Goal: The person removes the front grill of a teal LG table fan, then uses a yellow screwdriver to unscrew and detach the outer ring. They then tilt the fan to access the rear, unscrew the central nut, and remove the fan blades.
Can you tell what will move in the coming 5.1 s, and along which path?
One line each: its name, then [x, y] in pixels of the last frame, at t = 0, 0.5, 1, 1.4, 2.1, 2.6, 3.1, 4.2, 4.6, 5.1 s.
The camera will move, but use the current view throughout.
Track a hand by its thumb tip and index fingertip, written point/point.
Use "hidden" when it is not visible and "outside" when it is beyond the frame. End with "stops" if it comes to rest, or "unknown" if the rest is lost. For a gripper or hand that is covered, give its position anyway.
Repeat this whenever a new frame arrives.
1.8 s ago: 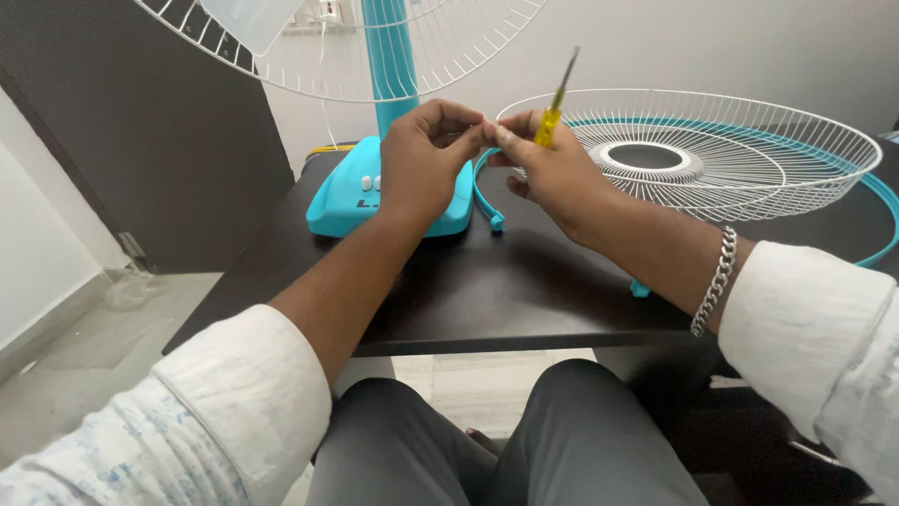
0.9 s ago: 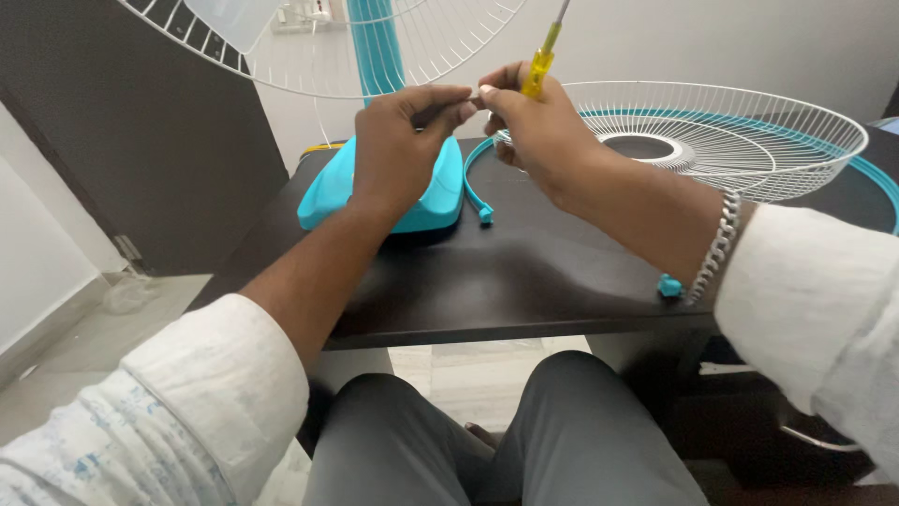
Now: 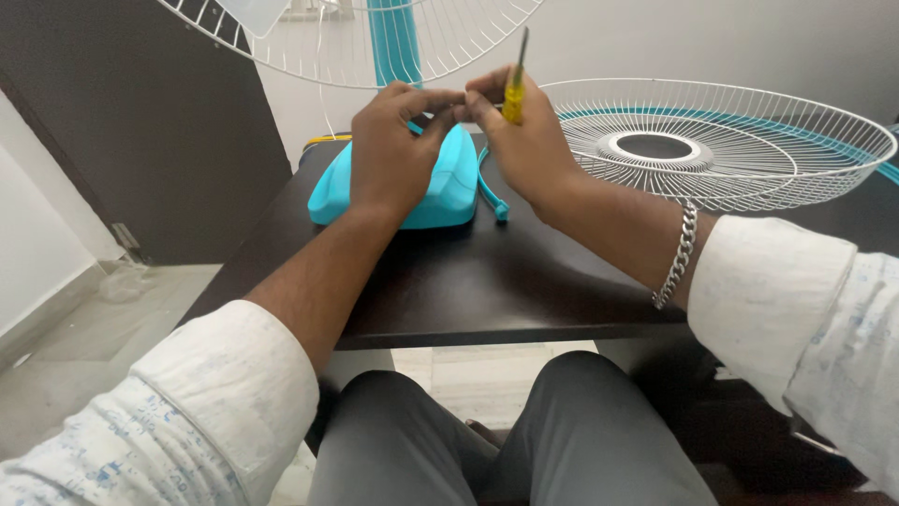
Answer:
yellow screwdriver: [514, 96] [514, 93] [522, 122] [511, 136] [522, 147] [533, 138] [545, 121] [548, 111] stops
small metal screw: [461, 103] [449, 104] [461, 134] [461, 140] [468, 138] [465, 131] [470, 121] stops
left hand: [458, 111]/[460, 92] [443, 114]/[447, 96] [457, 137]/[450, 122] [459, 143]/[446, 131] [464, 141]/[457, 131] [454, 131]/[445, 112] [463, 131]/[436, 99] [461, 121]/[456, 96] [468, 125]/[463, 109] [460, 131]/[466, 111]
right hand: [472, 96]/[472, 95] [461, 102]/[457, 97] [476, 132]/[472, 128] [477, 140]/[473, 131] [478, 142]/[478, 132] [480, 133]/[474, 133] [480, 125]/[474, 123] [479, 121]/[467, 125] stops

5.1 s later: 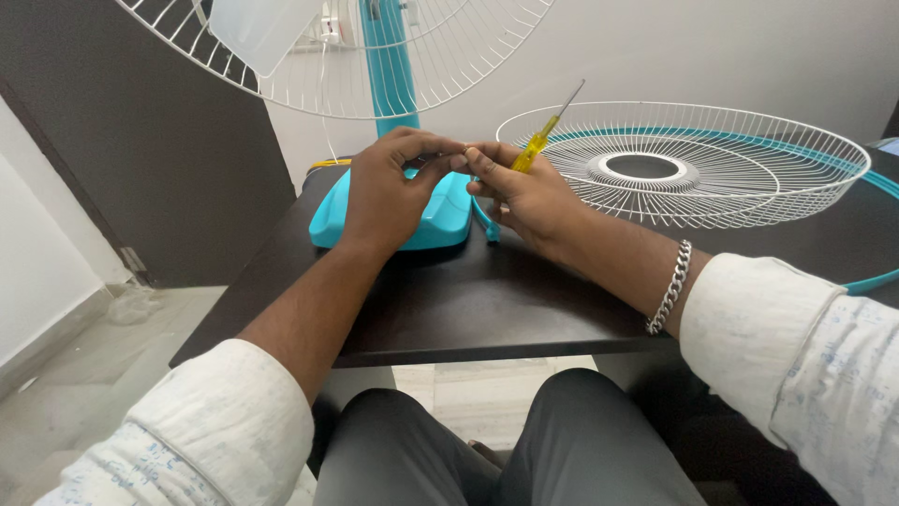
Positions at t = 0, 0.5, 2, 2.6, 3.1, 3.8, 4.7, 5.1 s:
yellow screwdriver: [537, 143] [538, 143] [550, 145] [551, 145] [543, 145] [540, 144] [655, 216] [757, 176]
small metal screw: [465, 150] [466, 150] [458, 151] [464, 155] [464, 157] [470, 162] [487, 172] [502, 173]
left hand: [455, 162]/[461, 145] [464, 161]/[468, 139] [452, 159]/[429, 137] [451, 162]/[429, 137] [452, 165]/[430, 138] [456, 169]/[438, 144] [480, 176]/[464, 160] [496, 184]/[486, 165]
right hand: [472, 156]/[463, 159] [473, 156]/[464, 159] [500, 127]/[467, 156] [504, 129]/[472, 148] [501, 127]/[477, 159] [491, 137]/[488, 174] [665, 227]/[643, 190] [708, 181]/[707, 167]

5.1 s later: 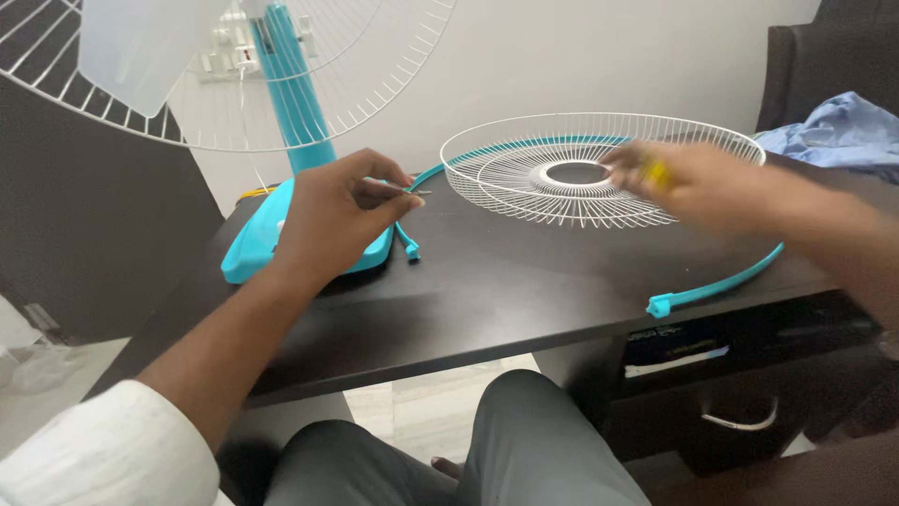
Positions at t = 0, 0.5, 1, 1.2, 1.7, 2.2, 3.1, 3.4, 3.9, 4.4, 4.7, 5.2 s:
yellow screwdriver: [655, 174] [872, 143] [872, 183] [868, 184] [789, 177] [822, 99] hidden hidden hidden hidden [735, 125] [619, 137]
teal plastic ring: [597, 139] [597, 139] [597, 139] [717, 131] [625, 136] [623, 28] [602, 90] hidden hidden hidden hidden hidden
small metal screw: [420, 193] [571, 144] [590, 167] [597, 180] hidden hidden hidden hidden hidden hidden hidden hidden
left hand: [416, 203]/[405, 186] [567, 154]/[565, 131] [586, 169]/[602, 144] [595, 150]/[596, 129] [423, 188]/[412, 184] [434, 238]/[425, 213] [448, 119]/[418, 130] [453, 137]/[428, 143] [458, 163]/[431, 152] [485, 189]/[472, 148] [514, 234]/[511, 181] [521, 228]/[494, 200]
right hand: [613, 183]/[614, 170] [828, 160]/[846, 158] [835, 194]/[842, 200] [823, 198]/[833, 207] [789, 201]/[821, 213] [802, 126]/[800, 147] [868, 101]/[856, 130] [864, 104]/[848, 134] [848, 114]/[831, 141] [824, 119]/[809, 145] [704, 140]/[729, 140] [627, 153]/[628, 150]

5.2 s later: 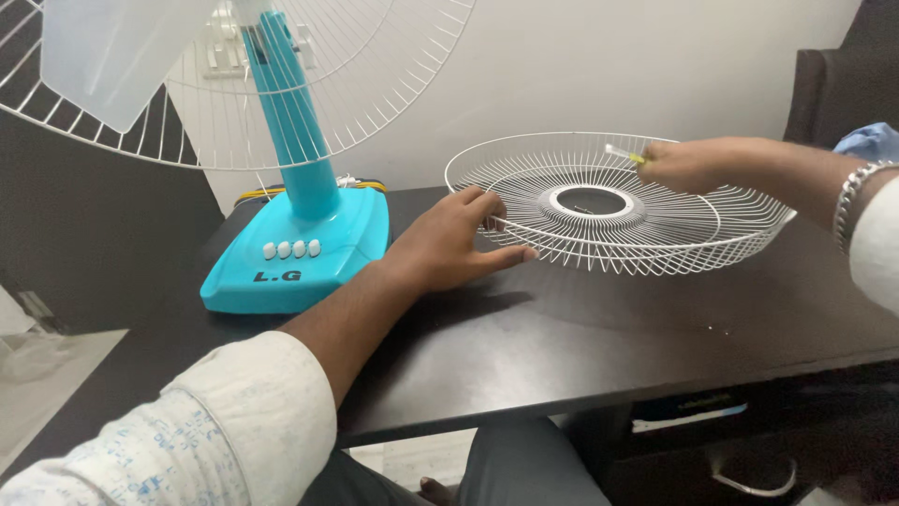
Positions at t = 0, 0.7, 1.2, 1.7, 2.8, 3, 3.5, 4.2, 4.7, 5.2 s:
yellow screwdriver: [635, 157] [595, 176] [615, 181] [798, 108] [803, 127] [745, 136] [748, 117] [647, 112] [434, 215] [421, 204]
white wire front grill: [593, 202] [604, 200] [624, 202] [670, 187] [704, 181] [695, 182] [700, 181] [726, 182] stops
left hand: [529, 260]/[500, 225] [532, 267]/[525, 222] [549, 262]/[550, 225] [610, 216]/[629, 204] [729, 259]/[781, 203] [692, 249]/[728, 196] [573, 233]/[598, 194] [453, 226]/[458, 216] [292, 244]/[275, 217] [267, 225]/[262, 216]
right hand: [642, 175]/[644, 171] [591, 210]/[604, 204] [615, 202]/[630, 200] [783, 145]/[808, 136] [790, 164]/[822, 164] [738, 168]/[760, 163] [729, 152]/[759, 146] [634, 141]/[645, 141] [428, 229]/[439, 221] [417, 213]/[426, 217]

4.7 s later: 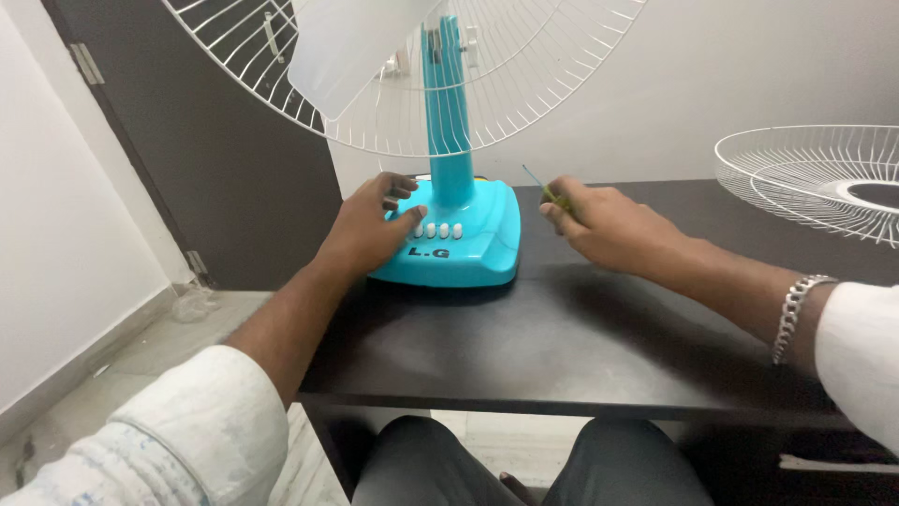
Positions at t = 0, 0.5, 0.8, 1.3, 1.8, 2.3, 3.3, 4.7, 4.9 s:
yellow screwdriver: [553, 197] [534, 188] [534, 190] [550, 193] [559, 218] [559, 219] [550, 192] hidden outside
teal table fan: [451, 169] [438, 168] [438, 165] [441, 165] [442, 167] [441, 166] [440, 167] [402, 148] [361, 144]
left hand: [423, 213]/[408, 189] [397, 197]/[391, 189] [391, 195]/[388, 191] [391, 195]/[389, 194] [391, 197]/[389, 195] [388, 196]/[390, 192] [403, 187]/[390, 184] [422, 142]/[408, 118] [380, 151]/[380, 129]
right hand: [549, 208]/[554, 203] [531, 196]/[535, 201] [532, 194]/[533, 196] [540, 197]/[546, 194] [537, 195]/[542, 194] [536, 196]/[541, 194] [550, 192]/[544, 202] outside outside

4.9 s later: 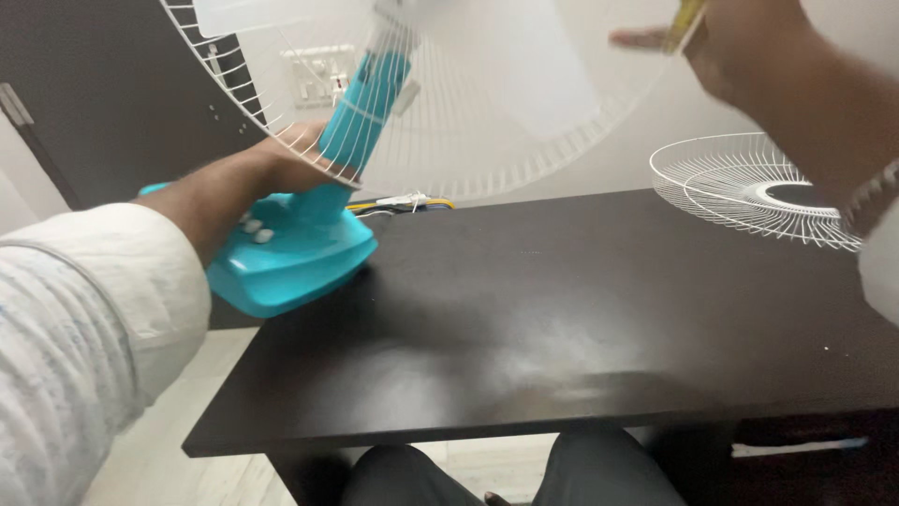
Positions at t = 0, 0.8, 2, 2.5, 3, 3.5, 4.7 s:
yellow screwdriver: [685, 20] [698, 259] [708, 284] [681, 307] [689, 309] [689, 306] [722, 292]
teal table fan: [332, 176] [338, 179] [356, 199] [353, 204] [358, 214] [358, 220] [348, 226]
left hand: [353, 180]/[352, 157] [334, 209]/[356, 171] [331, 226]/[345, 179] [327, 231]/[344, 187] [329, 237]/[342, 204] [345, 247]/[345, 208] [337, 223]/[341, 192]
right hand: outside [693, 216]/[691, 207] [752, 229]/[694, 239] [713, 273]/[687, 275] [701, 300]/[691, 299] [697, 293]/[676, 303] [712, 299]/[692, 282]

